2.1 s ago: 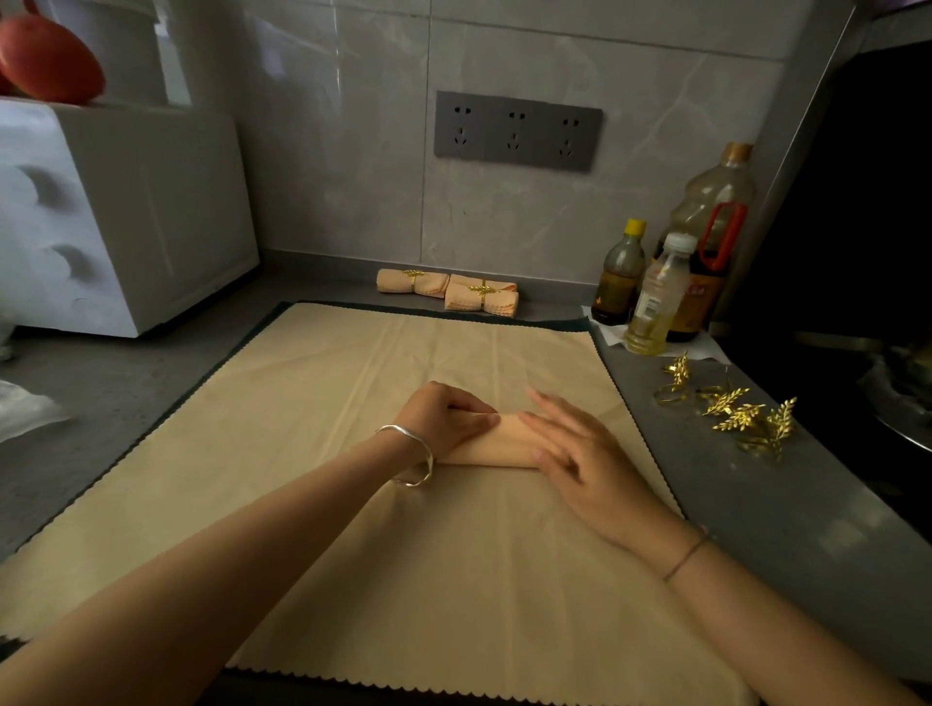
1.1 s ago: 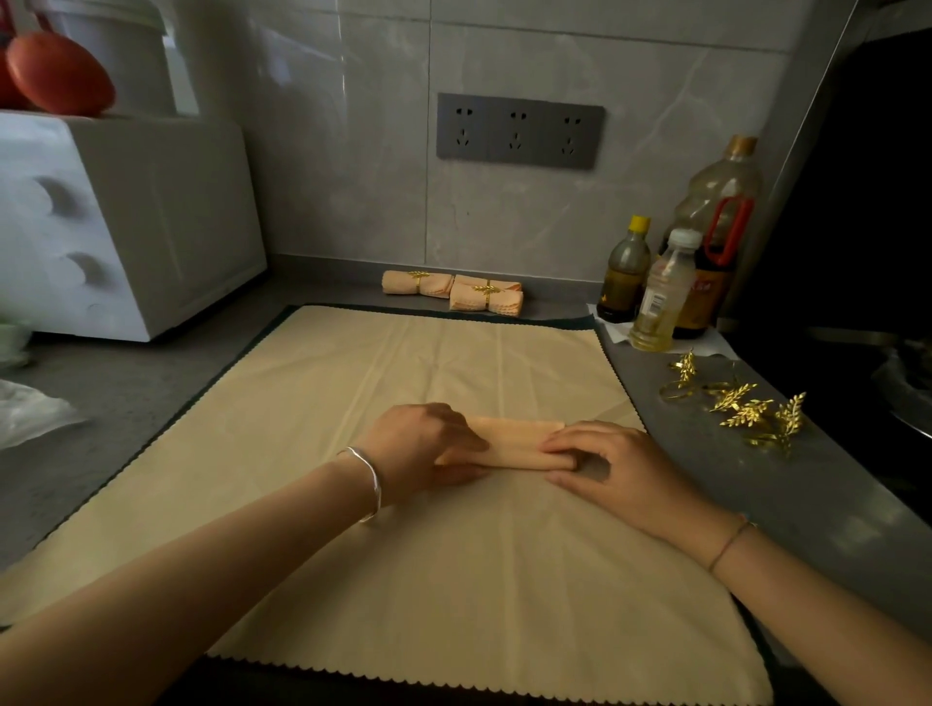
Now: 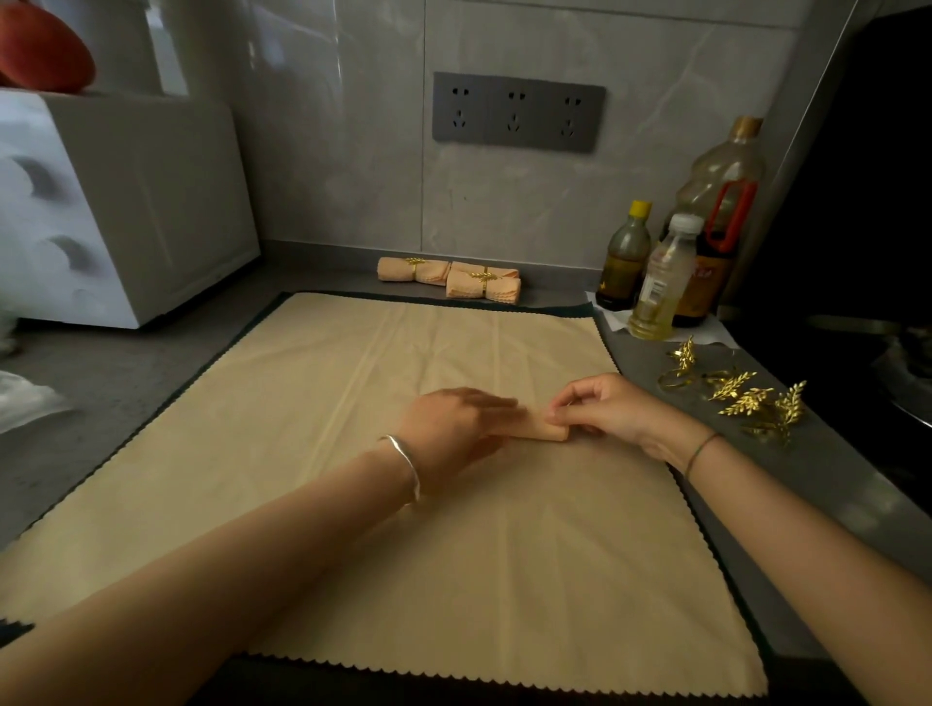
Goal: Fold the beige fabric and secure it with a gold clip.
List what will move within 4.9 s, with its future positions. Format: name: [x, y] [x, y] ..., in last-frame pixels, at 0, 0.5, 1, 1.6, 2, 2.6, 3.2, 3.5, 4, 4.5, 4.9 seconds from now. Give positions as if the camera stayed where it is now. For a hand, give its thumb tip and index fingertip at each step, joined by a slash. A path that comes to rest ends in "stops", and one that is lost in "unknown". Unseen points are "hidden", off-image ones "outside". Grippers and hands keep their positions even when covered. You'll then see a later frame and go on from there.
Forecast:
small rolled beige napkin: [508, 424] [507, 416] [509, 400] [575, 407] [595, 413] [613, 412] [605, 406] [549, 383] [494, 361] [506, 376] [506, 378]
gold leaf napkin ring: [769, 419] [769, 419] [769, 419] [769, 419] [769, 419] [769, 419] [776, 421] [692, 395] [556, 348] [537, 361] [534, 368]
left hand: [506, 429]/[530, 400] [502, 412]/[516, 399] [525, 402]/[523, 378] [599, 420]/[589, 385] [634, 421]/[612, 417] [654, 398]/[646, 409] [648, 396]/[630, 390] [582, 379]/[578, 368] [526, 363]/[521, 353] [532, 384]/[526, 364] [528, 393]/[528, 361]
right hand: [540, 417]/[542, 414] [543, 426]/[538, 401] [544, 411]/[537, 392] [617, 416]/[617, 385] [646, 416]/[641, 371] [672, 415]/[658, 390] [740, 430]/[763, 409] [648, 416]/[661, 374] [538, 369]/[558, 328] [532, 380]/[535, 343] [541, 384]/[539, 353]

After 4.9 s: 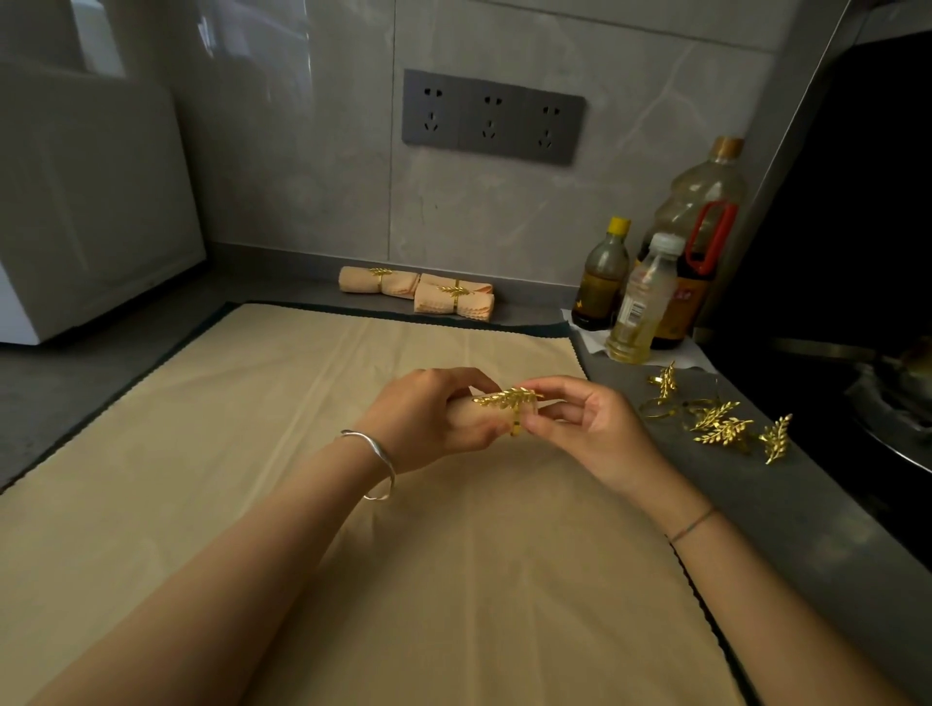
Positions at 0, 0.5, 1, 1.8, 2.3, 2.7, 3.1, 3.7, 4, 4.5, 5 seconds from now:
small rolled beige napkin: [478, 412] [486, 408] [502, 436] [499, 431] [499, 430] [477, 364] [377, 280] [367, 285] stops
gold leaf napkin ring: [510, 402] [493, 402] [501, 429] [501, 423] [500, 422] [484, 356] [380, 271] [368, 280] stops
left hand: [503, 430]/[503, 392] [508, 430]/[502, 390] [477, 452]/[482, 405] [480, 446]/[477, 408] [478, 446]/[475, 408] [367, 341]/[360, 327] [351, 351]/[343, 326] [351, 348]/[345, 323] [351, 349]/[344, 324] [364, 360]/[355, 336] [420, 646]/[437, 479]
right hand: [517, 420]/[515, 385] [528, 418]/[529, 385] [552, 458]/[553, 422] [489, 443]/[486, 404] [491, 453]/[488, 402] [478, 385]/[479, 349] [378, 296]/[385, 272] [366, 290]/[373, 272] [378, 299]/[387, 275] [460, 350]/[463, 330] [504, 596]/[487, 506]

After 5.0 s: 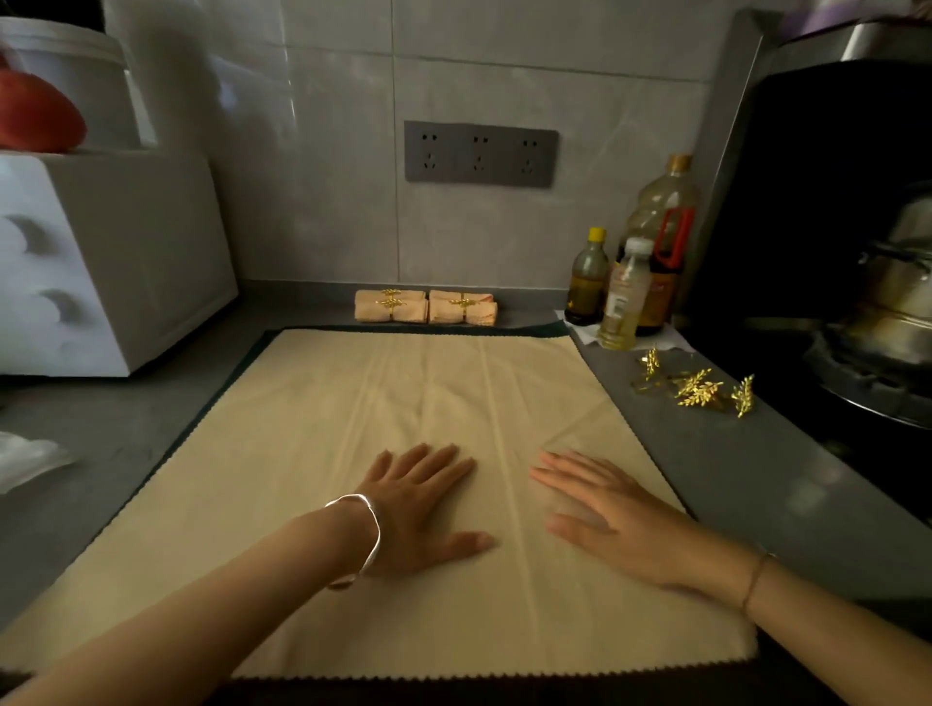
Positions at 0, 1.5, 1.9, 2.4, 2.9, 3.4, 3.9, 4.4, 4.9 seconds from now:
large beige cloth napkin: [415, 473] [465, 472] [458, 452] [451, 469] [452, 469] [458, 454] [455, 453] [450, 451] [448, 447]
left hand: [492, 545]/[478, 446] [350, 449]/[333, 449] [344, 369]/[338, 364] [342, 369]/[340, 364] [352, 364]/[349, 359] [404, 362]/[398, 321] [456, 422]/[446, 386] [456, 423]/[434, 388] [448, 424]/[421, 390]
right hand: [543, 519]/[520, 461] [631, 426]/[624, 448] [544, 370]/[542, 373] [528, 363]/[527, 366] [528, 364]/[530, 364] [551, 364]/[548, 355] [554, 364]/[555, 365] [551, 358]/[551, 358] [547, 351]/[548, 352]

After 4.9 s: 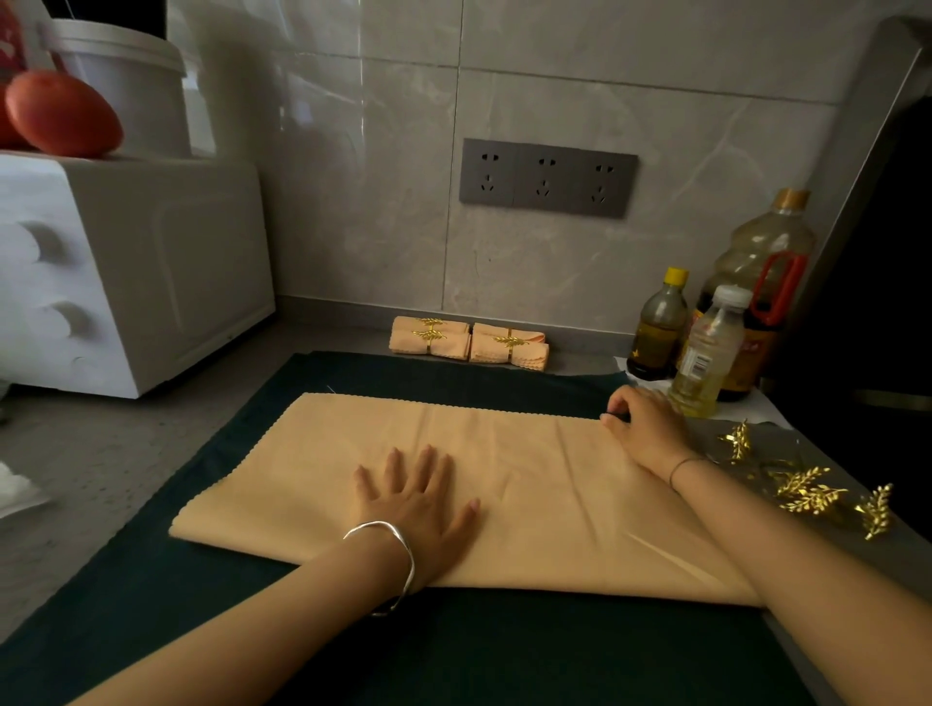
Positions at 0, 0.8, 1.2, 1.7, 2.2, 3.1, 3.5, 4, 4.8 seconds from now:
large beige cloth napkin: [478, 492] [480, 488] [484, 490] [487, 497] [484, 492] [507, 513] [508, 494] [500, 493] [499, 493]
left hand: [476, 501]/[450, 449] [418, 496]/[393, 447] [364, 493]/[331, 446] [368, 510]/[342, 435] [387, 562]/[417, 491] [392, 479]/[380, 475] [401, 446]/[396, 448] [499, 472]/[504, 442] [503, 482]/[498, 441]
right hand: [605, 413]/[606, 414] [529, 515]/[531, 467] [645, 516]/[665, 473] [645, 532]/[641, 468] [619, 578]/[583, 502] [640, 519]/[643, 518] [622, 476]/[624, 482] [618, 477]/[617, 482] [511, 480]/[519, 437]

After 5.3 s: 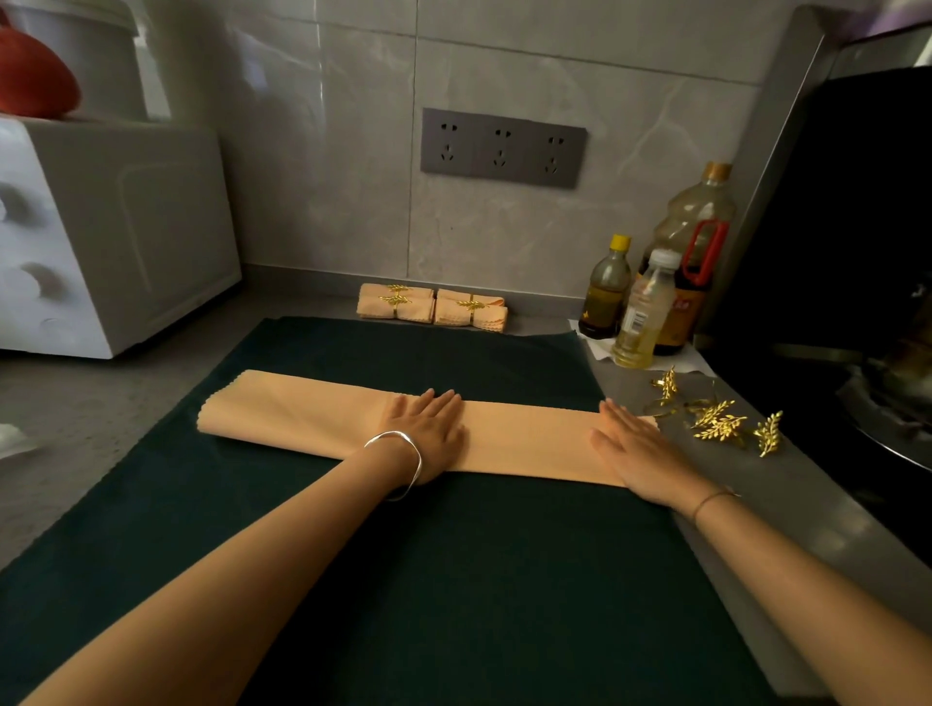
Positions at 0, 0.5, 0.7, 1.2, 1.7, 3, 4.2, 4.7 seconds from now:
large beige cloth napkin: [459, 434] [456, 434] [456, 433] [453, 434] [446, 431] [456, 432] [475, 477] [477, 481]
left hand: [464, 425]/[460, 391] [464, 425]/[459, 391] [463, 424]/[457, 390] [417, 420]/[414, 385] [293, 392]/[278, 366] [408, 395]/[395, 396] [425, 481]/[421, 475] [500, 430]/[520, 418]
right hand: [588, 429]/[598, 397] [552, 402]/[556, 370] [493, 403]/[491, 374] [479, 418]/[484, 387] [480, 418]/[485, 386] [440, 449]/[434, 408] [530, 530]/[484, 484] [502, 590]/[459, 526]

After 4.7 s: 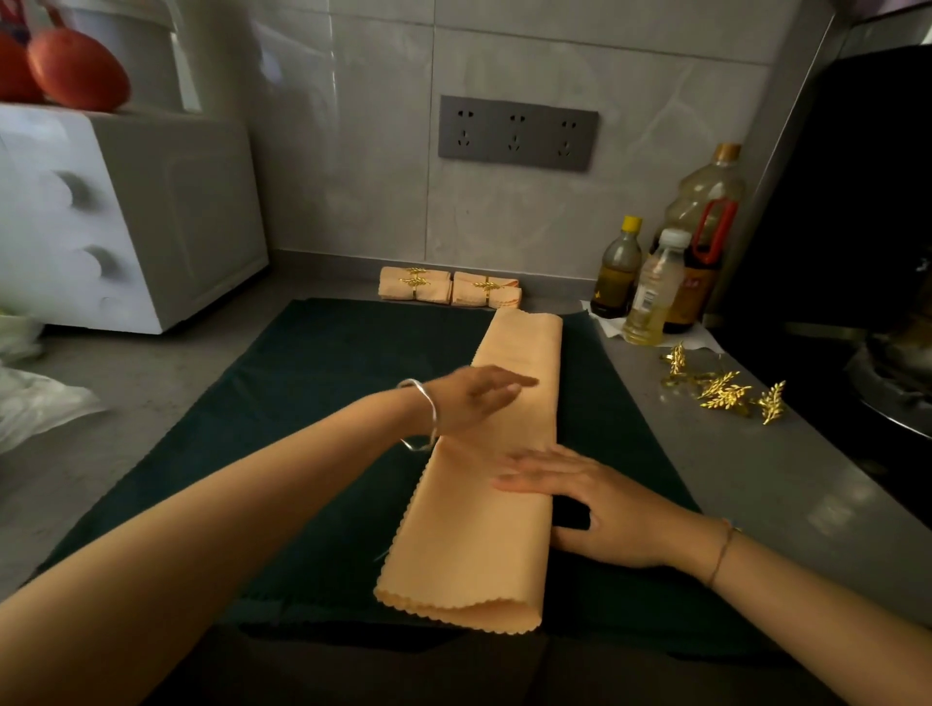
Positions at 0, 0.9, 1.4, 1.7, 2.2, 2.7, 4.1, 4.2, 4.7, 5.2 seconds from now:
large beige cloth napkin: [498, 437] [518, 347] [525, 369] [532, 387] [533, 404] stops
left hand: [518, 392]/[536, 383] [475, 343]/[471, 384] [485, 374]/[478, 385] [489, 399]/[484, 419] [494, 418]/[485, 442] [494, 385]/[475, 403] [487, 356]/[486, 357] [485, 360]/[482, 358] [531, 418]/[519, 380] [531, 429]/[525, 388]
right hand: [522, 529]/[483, 474] [548, 304]/[541, 304] [549, 363]/[546, 371] [557, 434]/[546, 409] [573, 435]/[578, 451] [561, 389]/[578, 403] [562, 363]/[555, 359] [560, 366]/[558, 361] [566, 365]/[561, 356] [544, 411]/[541, 378]

